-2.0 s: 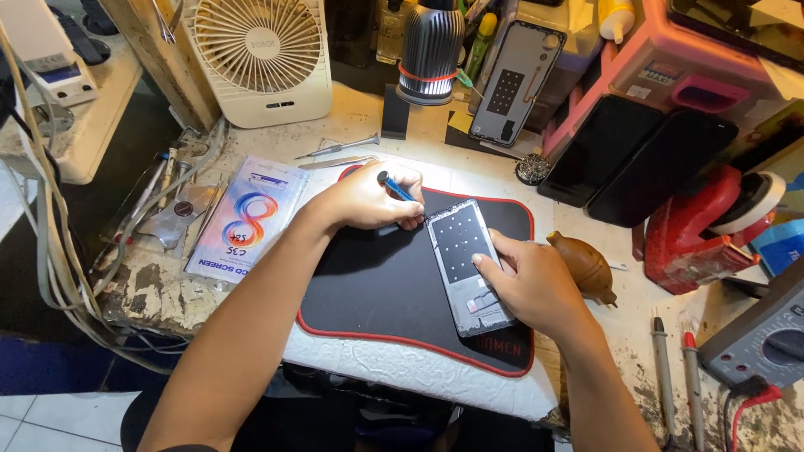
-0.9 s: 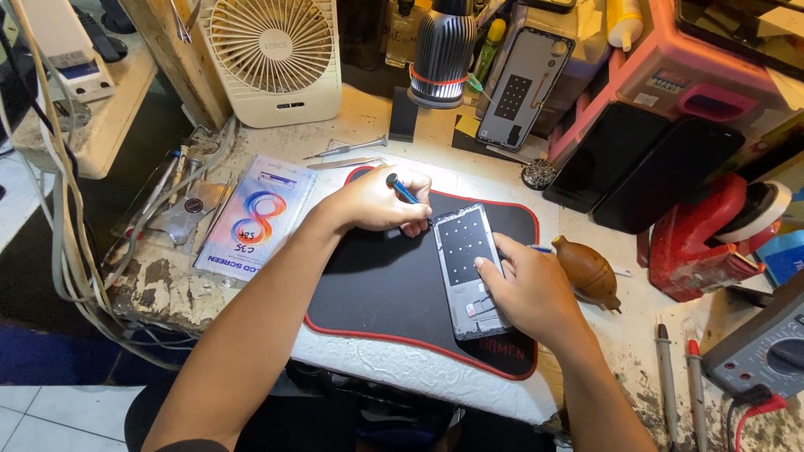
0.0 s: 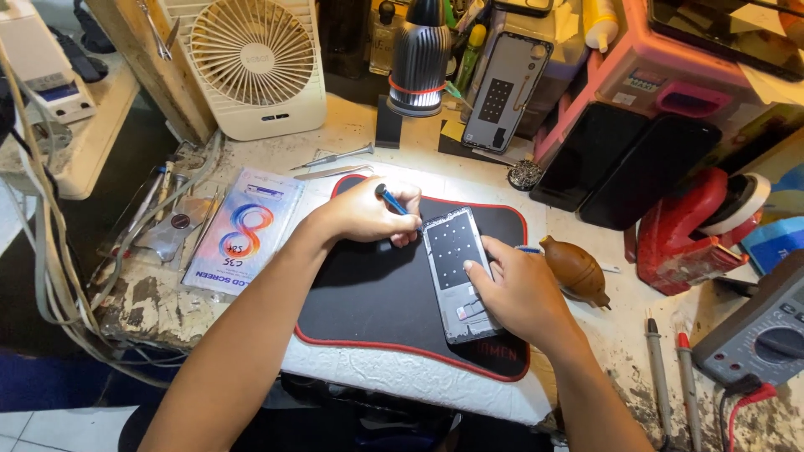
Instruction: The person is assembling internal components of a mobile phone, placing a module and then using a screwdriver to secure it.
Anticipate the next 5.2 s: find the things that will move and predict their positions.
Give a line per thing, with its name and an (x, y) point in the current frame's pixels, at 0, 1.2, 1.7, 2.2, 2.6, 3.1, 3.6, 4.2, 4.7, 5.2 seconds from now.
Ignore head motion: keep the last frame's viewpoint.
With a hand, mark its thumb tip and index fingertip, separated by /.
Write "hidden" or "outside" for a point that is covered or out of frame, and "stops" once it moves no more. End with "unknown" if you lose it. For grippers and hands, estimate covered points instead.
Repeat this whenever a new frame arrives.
left hand: (418, 230)/(417, 237) (419, 216)/(417, 222) (419, 214)/(415, 221) (420, 213)/(416, 218) (421, 212)/(416, 220) (427, 213)/(421, 220) (427, 213)/(418, 216) (425, 218)/(413, 221) (425, 216)/(413, 222) (417, 215)/(403, 223)
right hand: (461, 262)/(476, 236) (465, 261)/(477, 235) (467, 260)/(478, 236) (461, 262)/(475, 236) (464, 260)/(478, 236) (471, 260)/(479, 239) (471, 262)/(481, 239) (469, 260)/(481, 238) (468, 262)/(479, 239) (470, 262)/(482, 283)

